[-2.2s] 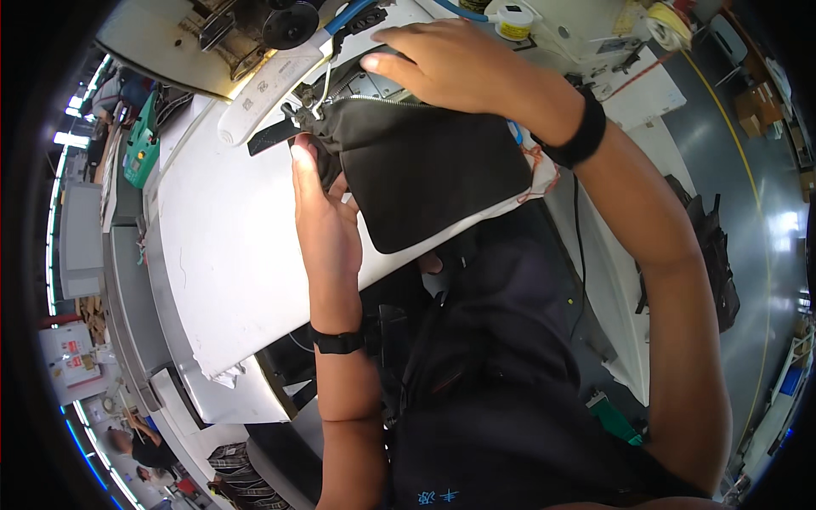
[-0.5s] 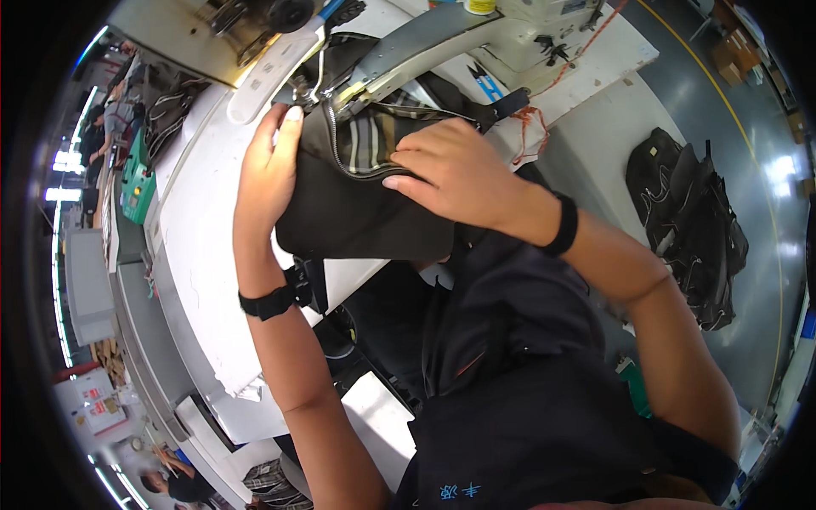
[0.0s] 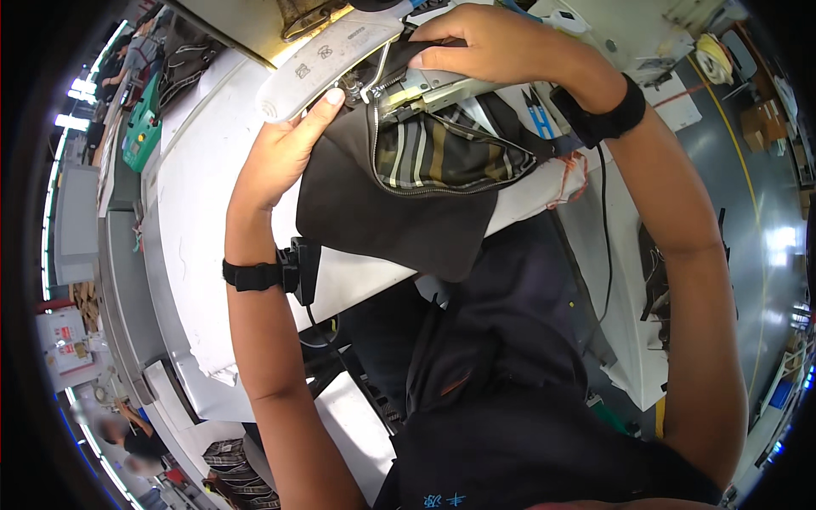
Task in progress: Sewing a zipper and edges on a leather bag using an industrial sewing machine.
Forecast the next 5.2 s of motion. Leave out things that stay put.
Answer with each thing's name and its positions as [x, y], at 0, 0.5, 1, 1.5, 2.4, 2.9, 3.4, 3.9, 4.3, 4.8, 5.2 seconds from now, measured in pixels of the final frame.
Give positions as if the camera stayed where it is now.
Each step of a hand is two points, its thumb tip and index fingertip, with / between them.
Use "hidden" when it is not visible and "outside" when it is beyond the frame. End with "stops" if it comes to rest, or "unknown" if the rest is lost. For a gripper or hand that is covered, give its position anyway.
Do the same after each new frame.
dark zippered bag with plaid lining: [402, 178] [404, 162] [405, 170] [405, 194] [412, 191] [405, 181] [405, 186] [408, 188] [404, 188] stops
left hand: [334, 93]/[342, 94] [343, 83]/[344, 64] [348, 113]/[314, 88] [383, 187]/[337, 131] [354, 146]/[336, 127] [352, 110]/[361, 103] [354, 109]/[363, 102] [353, 105]/[358, 100] [366, 113]/[356, 104] [371, 120]/[353, 107] [371, 120]/[350, 107]
right hand: [424, 63]/[416, 49] [454, 100]/[436, 81] [428, 108]/[404, 88] [424, 109]/[388, 101] [421, 113]/[387, 100] [419, 119]/[394, 106] stops

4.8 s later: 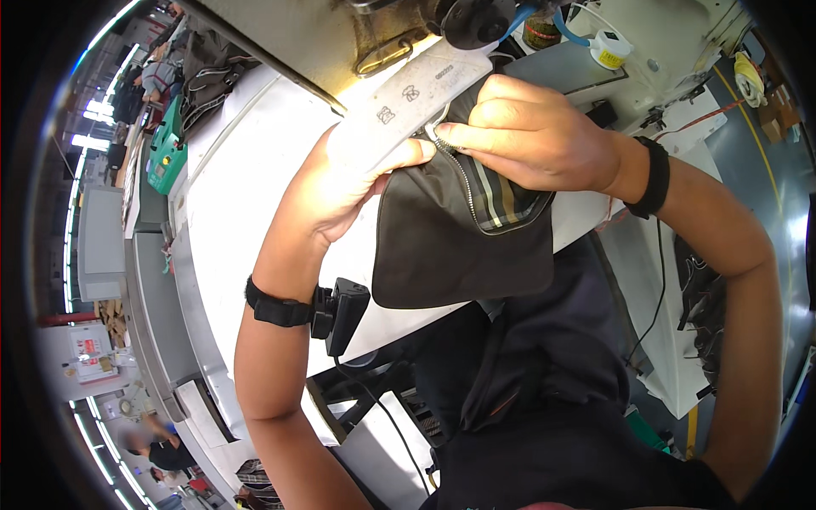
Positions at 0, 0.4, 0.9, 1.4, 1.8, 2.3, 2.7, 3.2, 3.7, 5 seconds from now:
dark zippered bag with plaid lining: [462, 219] [460, 219] [456, 216] [451, 212] [456, 214] [468, 220] [467, 214] [466, 215] [468, 211] [342, 276]
left hand: [424, 151]/[405, 137] [425, 150]/[402, 137] [427, 150]/[405, 135] [411, 149]/[397, 127] [405, 148]/[399, 124] [421, 157]/[411, 127] [424, 149]/[412, 127] [423, 143]/[400, 130] [415, 137]/[398, 109] unknown
right hand: [474, 151]/[450, 137] [474, 152]/[450, 138] [474, 152]/[449, 140] [472, 147]/[452, 136] [475, 148]/[459, 134] [465, 138]/[460, 122] [463, 136]/[465, 123] [461, 132]/[461, 118] [432, 96]/[454, 92] [397, 310]/[450, 317]

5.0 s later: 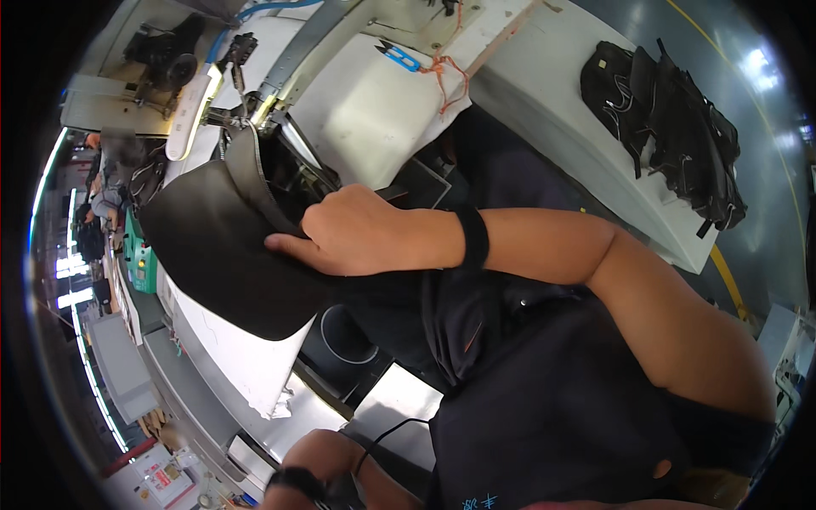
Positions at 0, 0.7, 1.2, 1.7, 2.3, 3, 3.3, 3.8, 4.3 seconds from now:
dark zippered bag with plaid lining: [242, 242] [301, 222] [277, 213] [291, 203] [298, 204] [289, 182] [292, 187] [289, 180] [282, 194]
right hand: [289, 252]/[347, 246] [324, 187]/[349, 184] [263, 145]/[286, 161] [256, 115]/[285, 142] [284, 145]/[272, 146] [335, 194]/[321, 179] [342, 200]/[327, 187] [341, 196]/[331, 189] [347, 193]/[332, 182]

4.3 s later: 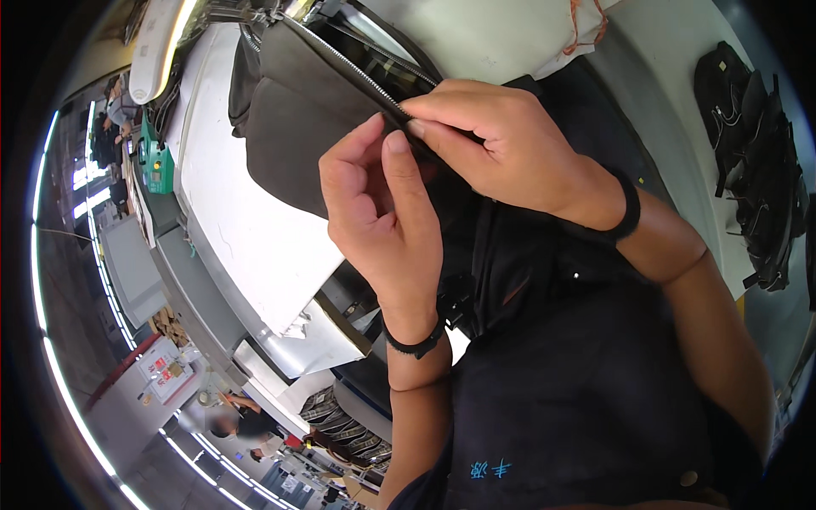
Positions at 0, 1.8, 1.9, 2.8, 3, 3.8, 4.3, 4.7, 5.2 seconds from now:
dark zippered bag with plaid lining: [325, 121] [379, 169] [379, 169] [376, 176] [373, 175] [340, 150] [343, 146] [331, 151] [334, 149]
left hand: [399, 138]/[378, 123] [370, 93]/[370, 72] [370, 93]/[370, 72] [374, 88]/[379, 70] [355, 97]/[359, 78] [267, 80]/[271, 92] [283, 79]/[284, 100] [275, 77]/[280, 96] [284, 70]/[284, 92]
right hand: [423, 131]/[403, 111] [427, 117]/[447, 129] [427, 117]/[447, 130] [388, 111]/[408, 114] [390, 110]/[411, 117] [377, 115]/[379, 130] [383, 117]/[380, 136] [377, 115]/[373, 133] [366, 102]/[365, 121]

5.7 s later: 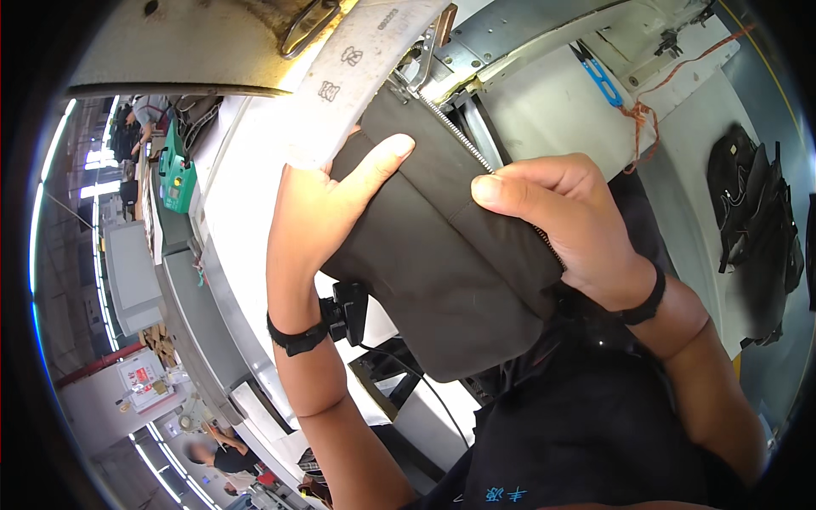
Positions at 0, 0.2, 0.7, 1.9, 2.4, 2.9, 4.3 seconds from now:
dark zippered bag with plaid lining: [433, 242] [423, 235] [405, 211] [398, 203] [397, 193] [428, 186] [390, 183]
left hand: [397, 140]/[384, 141] [394, 136]/[372, 121] [356, 115]/[344, 113] [343, 95]/[341, 92] [318, 103]/[302, 91] [481, 278]/[465, 245] [534, 276]/[498, 200]
right hand: [485, 188]/[472, 205] [471, 171]/[458, 188] [436, 137]/[422, 140] [441, 139]/[444, 162] [449, 137]/[466, 167] [496, 235]/[516, 216] [518, 254]/[532, 250]

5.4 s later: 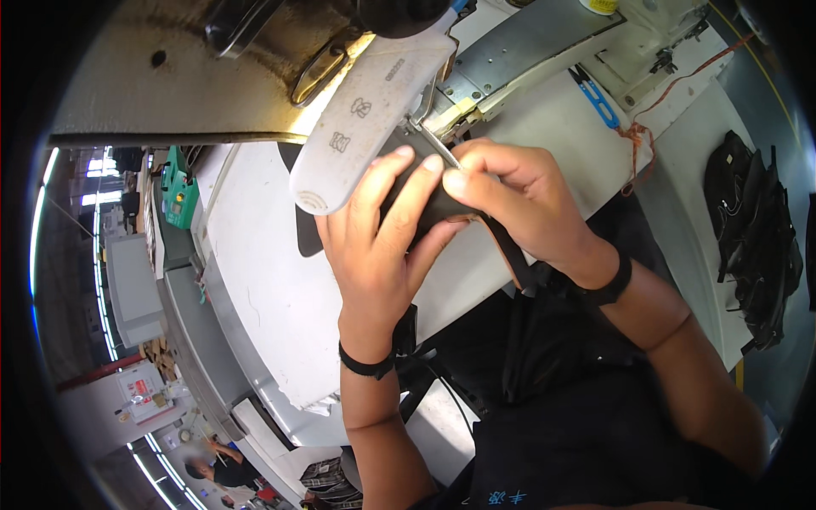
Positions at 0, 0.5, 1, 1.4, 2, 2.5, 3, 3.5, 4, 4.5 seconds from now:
dark zippered bag with plaid lining: [402, 185] [396, 180] [377, 156] [385, 158] [381, 142] [402, 143] [396, 150] [401, 141] [389, 151] [388, 153]
left hand: [459, 227]/[427, 166] [439, 194]/[405, 147] [433, 186]/[431, 162] [424, 190]/[412, 166] [419, 168]/[429, 139] [430, 172]/[431, 141] [433, 169]/[435, 137] [434, 168]/[429, 129] [446, 158]/[431, 129] [451, 147]/[423, 134]
right hand: [453, 181]/[460, 201] [435, 150]/[444, 177] [470, 158]/[451, 155] [468, 176]/[458, 153] [474, 178]/[480, 145] [464, 84]/[443, 92] [445, 115]/[447, 107] [442, 108]/[447, 105] [448, 100]/[448, 98] [442, 96]/[446, 97]

